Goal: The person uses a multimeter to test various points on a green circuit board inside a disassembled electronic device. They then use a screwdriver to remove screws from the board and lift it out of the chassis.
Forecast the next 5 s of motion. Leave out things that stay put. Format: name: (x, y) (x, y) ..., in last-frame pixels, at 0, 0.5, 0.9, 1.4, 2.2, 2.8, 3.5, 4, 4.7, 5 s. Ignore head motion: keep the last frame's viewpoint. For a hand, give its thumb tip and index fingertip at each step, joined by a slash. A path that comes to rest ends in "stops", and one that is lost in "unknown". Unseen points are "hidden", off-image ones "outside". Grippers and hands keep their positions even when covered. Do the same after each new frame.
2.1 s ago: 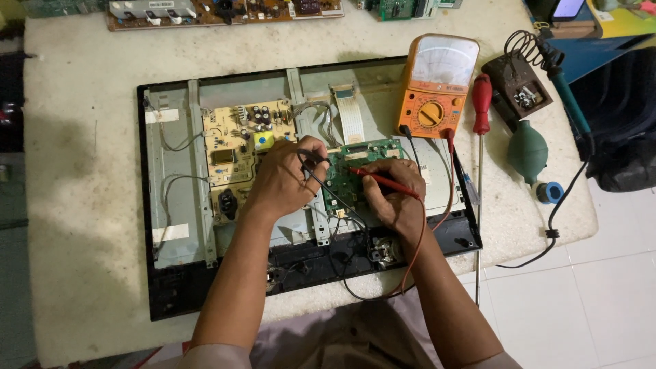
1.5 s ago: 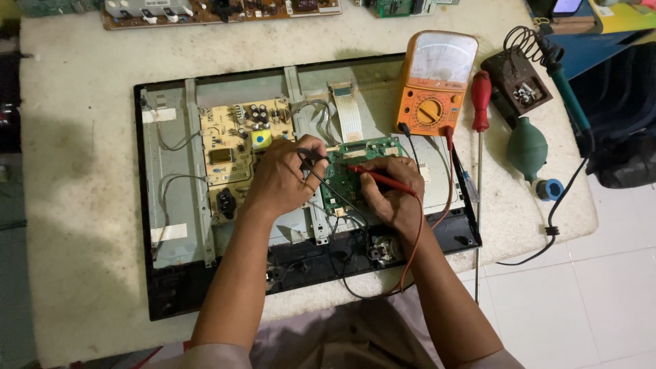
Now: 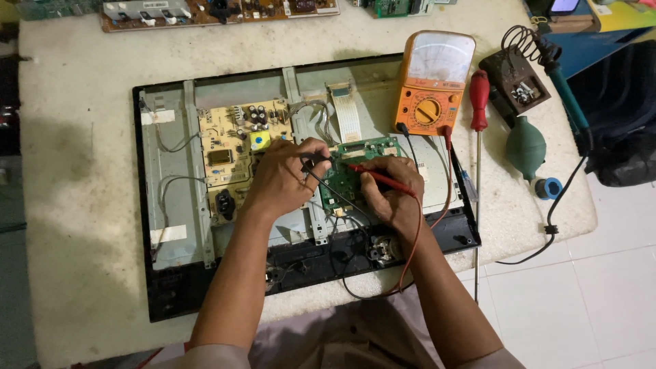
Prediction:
black multimeter probe: (316, 157) (317, 157) (315, 157) (316, 158) (316, 158) (311, 152) (303, 151) (307, 154) (313, 156) (314, 156)

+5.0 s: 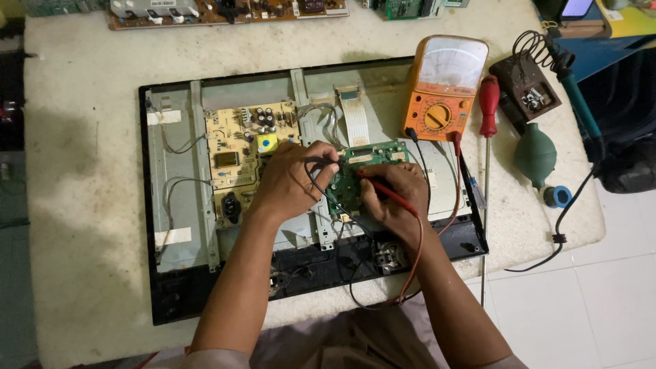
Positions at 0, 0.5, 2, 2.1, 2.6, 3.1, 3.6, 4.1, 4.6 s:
red multimeter probe: (386, 192) (386, 192) (431, 179) (420, 190) (383, 194) (372, 198) stops
black multimeter probe: (321, 160) (321, 161) (346, 149) (352, 147) (308, 161) stops
left hand: (334, 164)/(333, 161) (335, 165)/(332, 162) (361, 155)/(363, 153) (366, 150)/(365, 149) (325, 161)/(321, 159) (324, 166)/(325, 160) stops
right hand: (360, 183)/(361, 171) (360, 181)/(361, 171) (407, 164)/(414, 159) (397, 175)/(401, 167) (358, 180)/(359, 168) (351, 193)/(348, 174) (344, 192)/(345, 177) stops

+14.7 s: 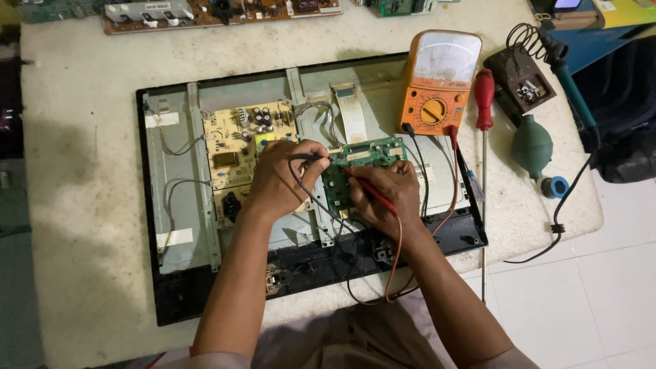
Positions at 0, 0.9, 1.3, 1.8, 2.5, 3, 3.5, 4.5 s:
red multimeter probe: (372, 192) (371, 192) (371, 191) (371, 192) (452, 188) (573, 221) stops
black multimeter probe: (309, 157) (311, 159) (311, 159) (311, 159) (268, 167) (446, 196) (484, 194) hidden
long red-handled screwdriver: (484, 141) (484, 141) (484, 141) (484, 141) (484, 141) (484, 141) (536, 125) (410, 41)
left hand: (325, 161)/(324, 159) (328, 163)/(324, 161) (328, 162)/(324, 160) (328, 162)/(324, 160) (278, 153)/(285, 148) (434, 220)/(430, 222) (468, 216)/(461, 228) (338, 135)/(333, 145)
right hand: (350, 182)/(350, 172) (349, 181)/(350, 171) (349, 181)/(351, 172) (350, 182)/(351, 173) (416, 167)/(414, 158) (455, 166)/(453, 154) (505, 126)/(510, 128) (354, 50)/outside

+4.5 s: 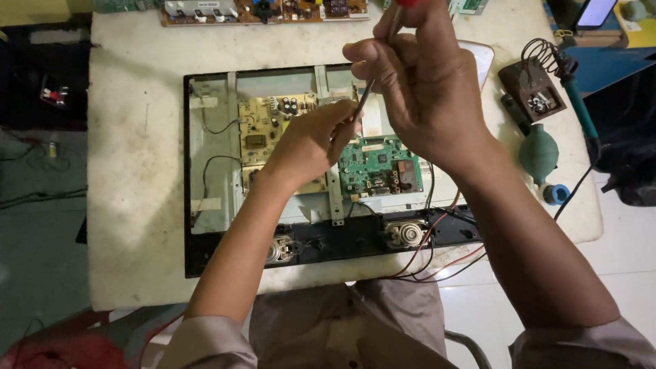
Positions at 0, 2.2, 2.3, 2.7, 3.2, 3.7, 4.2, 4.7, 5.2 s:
long red-handled screwdriver: (386, 43) (371, 54) (365, 54) (399, 20) (429, 3) (411, 19) (394, 38) (401, 35) (406, 42)
right hand: (367, 50)/(384, 14) (341, 81)/(332, 78) (347, 85)/(338, 89) (346, 104)/(340, 102) (345, 100)/(350, 109) (344, 102)/(352, 108) (351, 106)/(356, 119) (350, 106)/(350, 88) (354, 99)/(357, 79)

